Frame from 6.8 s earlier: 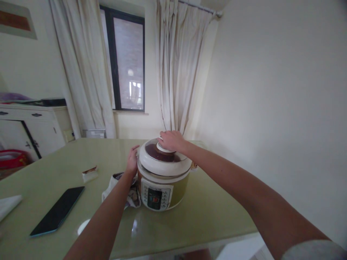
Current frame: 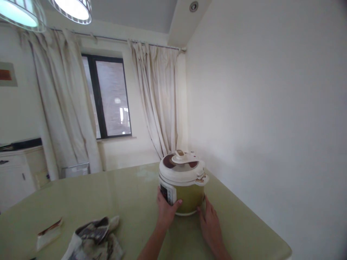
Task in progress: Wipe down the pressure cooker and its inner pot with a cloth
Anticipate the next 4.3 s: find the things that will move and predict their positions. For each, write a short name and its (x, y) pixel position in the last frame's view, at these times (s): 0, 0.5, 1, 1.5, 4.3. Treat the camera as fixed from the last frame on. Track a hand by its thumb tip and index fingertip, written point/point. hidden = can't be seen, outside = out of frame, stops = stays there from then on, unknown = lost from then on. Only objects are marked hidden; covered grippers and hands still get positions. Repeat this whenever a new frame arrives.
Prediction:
gold and white pressure cooker: (182, 192) (190, 181) (190, 181) (190, 181) (154, 229)
white and maroon cooker lid: (182, 165) (188, 158) stops
gray-purple patterned cloth: (94, 241) (94, 241) (94, 241) (94, 241) (167, 193)
left hand: (181, 197)/(160, 186) (183, 201)/(171, 186) (170, 230)/(169, 249) (160, 216)/(166, 232) (159, 215)/(166, 191)
right hand: (199, 207)/(203, 195) (196, 214)/(197, 204) (196, 214)/(198, 205) (197, 208)/(198, 209) (181, 212)/(178, 215)

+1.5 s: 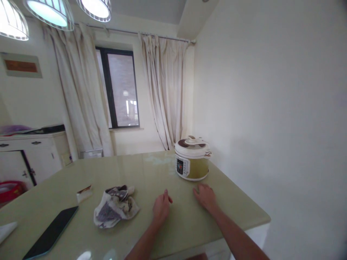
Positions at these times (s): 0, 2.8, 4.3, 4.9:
gold and white pressure cooker: (191, 165) (160, 196) (144, 218) (144, 218)
gray-purple patterned cloth: (116, 206) (173, 171) (168, 147) (172, 143)
left hand: (166, 189)/(170, 200) (168, 181)/(173, 166) (154, 126)/(157, 128) (164, 116)/(158, 117)
right hand: (196, 187)/(197, 188) (183, 186)/(181, 189) (165, 130)/(170, 134) (188, 97)/(190, 99)

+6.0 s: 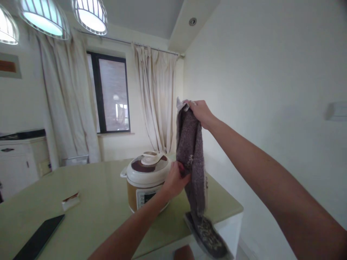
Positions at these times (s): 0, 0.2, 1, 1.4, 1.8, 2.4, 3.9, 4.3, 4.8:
gray-purple patterned cloth: (194, 172) (198, 173) (168, 164) (160, 168) (159, 161) (155, 160) (153, 132) (153, 165) (155, 159)
left hand: (191, 176)/(184, 169) (197, 171)/(187, 162) (165, 131)/(163, 128) (153, 128)/(151, 126) (149, 124)/(150, 121) (143, 129)/(137, 127) (133, 115)/(133, 116) (144, 158)/(139, 154) (156, 155)/(154, 155)
right hand: (183, 99)/(188, 110) (184, 98)/(188, 108) (177, 137)/(175, 154) (170, 134)/(171, 150) (165, 133)/(159, 144) (179, 114)/(183, 119) (174, 111)/(176, 113) (161, 150)/(164, 147) (166, 154)/(168, 144)

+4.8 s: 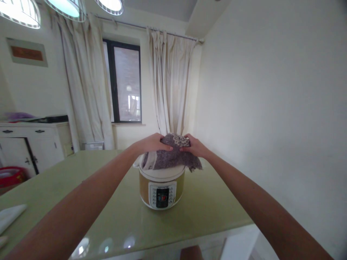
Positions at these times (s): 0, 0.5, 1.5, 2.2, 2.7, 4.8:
gray-purple patterned cloth: (169, 153) (173, 155) (185, 155) (178, 161) (178, 156) (183, 154)
left hand: (172, 149)/(168, 149) (167, 146)/(167, 146) (166, 147)/(167, 150) (166, 147)/(167, 149) (162, 138)/(167, 143) (163, 140)/(167, 145)
right hand: (181, 149)/(183, 139) (172, 148)/(171, 145) (179, 148)/(182, 147) (178, 156)/(179, 151) (175, 152)/(178, 149) (177, 146)/(180, 148)

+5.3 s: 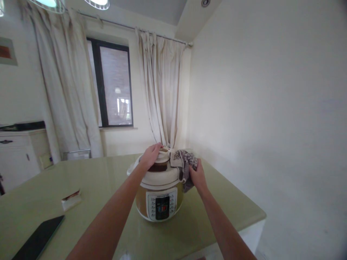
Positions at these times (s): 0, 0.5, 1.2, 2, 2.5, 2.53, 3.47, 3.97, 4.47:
gray-purple patterned cloth: (184, 167) (181, 163) (176, 157) (172, 164) (178, 153) (181, 154) (180, 154) (167, 171) (143, 189)
left hand: (160, 143)/(164, 148) (160, 143)/(164, 148) (160, 144)/(164, 149) (160, 143)/(164, 149) (159, 143)/(163, 148) (159, 143)/(163, 148) (159, 144)/(163, 148) (157, 143)/(163, 147) (149, 153)/(152, 142)

